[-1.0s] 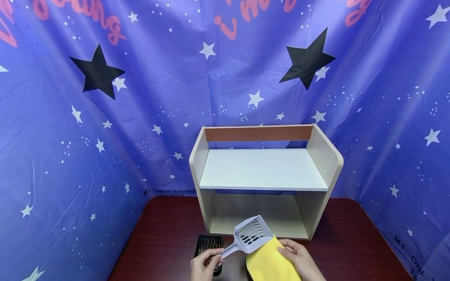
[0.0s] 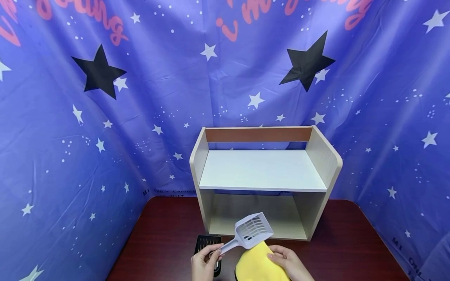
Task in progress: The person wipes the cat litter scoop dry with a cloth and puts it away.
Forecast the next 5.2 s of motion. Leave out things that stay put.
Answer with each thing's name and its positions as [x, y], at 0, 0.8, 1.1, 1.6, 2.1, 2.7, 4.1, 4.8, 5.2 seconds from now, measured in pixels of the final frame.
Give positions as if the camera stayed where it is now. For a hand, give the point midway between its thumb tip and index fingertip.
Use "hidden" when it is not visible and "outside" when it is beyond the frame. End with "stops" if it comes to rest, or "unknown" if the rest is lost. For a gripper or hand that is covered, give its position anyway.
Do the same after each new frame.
light lavender litter scoop: [248, 234] [245, 237] [242, 238] [245, 244] [246, 245] [246, 244] [237, 230] [233, 219] [233, 213]
yellow cloth: [260, 265] [269, 262] [275, 259] [280, 257] [281, 260] stops
left hand: [224, 250] [221, 252] [217, 252] [219, 255] [220, 254] [219, 253] [210, 245] [208, 238] [208, 232]
right hand: [269, 255] [277, 248] [283, 243] [285, 240] [284, 244] [287, 245] [292, 246] stops

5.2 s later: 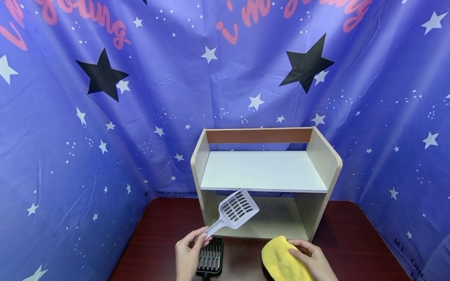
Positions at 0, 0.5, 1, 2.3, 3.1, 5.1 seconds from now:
light lavender litter scoop: [234, 213] [231, 201] [228, 192] [225, 180] [224, 172] [226, 165]
left hand: [209, 232] [208, 223] [208, 214] [212, 205] [219, 196] [210, 212]

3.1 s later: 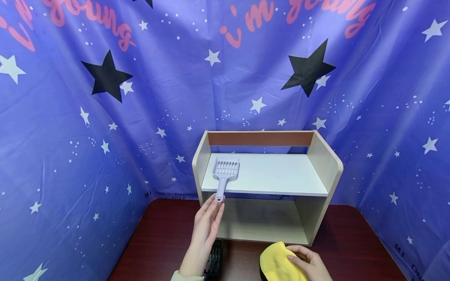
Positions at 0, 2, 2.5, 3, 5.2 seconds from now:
left hand: [220, 198] [211, 213] [204, 232] [199, 249] unknown

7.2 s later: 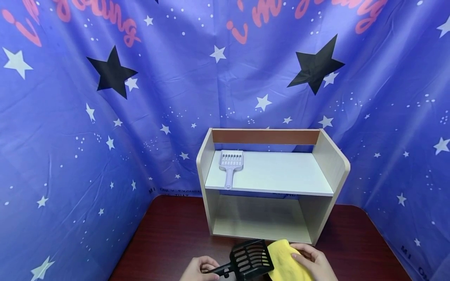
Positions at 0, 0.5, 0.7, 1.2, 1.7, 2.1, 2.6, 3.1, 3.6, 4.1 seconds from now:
black litter scoop: [247, 262] [252, 270] [254, 272] [257, 274] [260, 274] [261, 274] [262, 274] [259, 274] [257, 273] [254, 270]
yellow cloth: [288, 262] [286, 260] [286, 259] [284, 258] [281, 257] [277, 258] [268, 260] [265, 262] [264, 260] [267, 258]
left hand: [221, 276] [224, 280] outside outside outside outside outside [232, 279] [232, 276] [229, 273]
right hand: [293, 253] [292, 250] [292, 249] [291, 247] [288, 247] [282, 250] [272, 258] [267, 265] [272, 265] [276, 264]

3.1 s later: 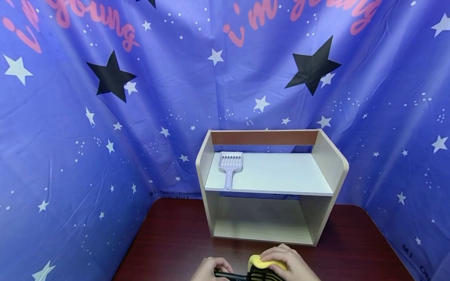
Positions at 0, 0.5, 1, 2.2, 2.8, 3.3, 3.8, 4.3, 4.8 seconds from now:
black litter scoop: [260, 276] [258, 274] [255, 271] [256, 269] [260, 272] [260, 272] [258, 271] [255, 269] [251, 265]
yellow cloth: [266, 263] [265, 261] [268, 259] [284, 263] [274, 259] [267, 260] [270, 260] [277, 263] [282, 264]
left hand: [233, 280] [233, 278] [229, 275] [228, 272] [233, 272] [232, 272] [231, 271] [229, 270] [226, 267]
right hand: [268, 266] [272, 266] [277, 265] [286, 253] [272, 252] [269, 259] [272, 258] [276, 258] [281, 258]

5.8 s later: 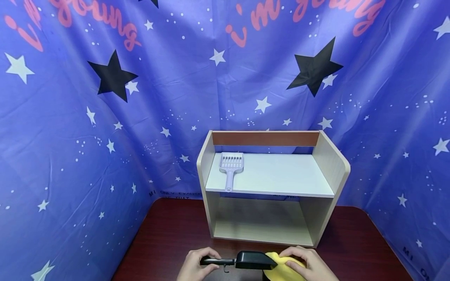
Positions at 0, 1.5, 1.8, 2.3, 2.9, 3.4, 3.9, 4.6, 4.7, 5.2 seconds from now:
black litter scoop: [247, 261] [247, 249] [248, 247] [246, 244] [248, 243] [247, 243] [245, 241] [247, 241] stops
yellow cloth: [285, 267] [274, 270] [266, 268] [261, 262] [264, 259] [266, 258] [270, 256] [265, 257] stops
left hand: [224, 266] [224, 259] [226, 259] [229, 259] [231, 260] [230, 259] [225, 256] [230, 257] stops
right hand: [286, 262] [275, 262] [268, 258] [264, 247] [277, 243] [280, 237] [283, 241] [270, 246] [269, 246] [273, 245]

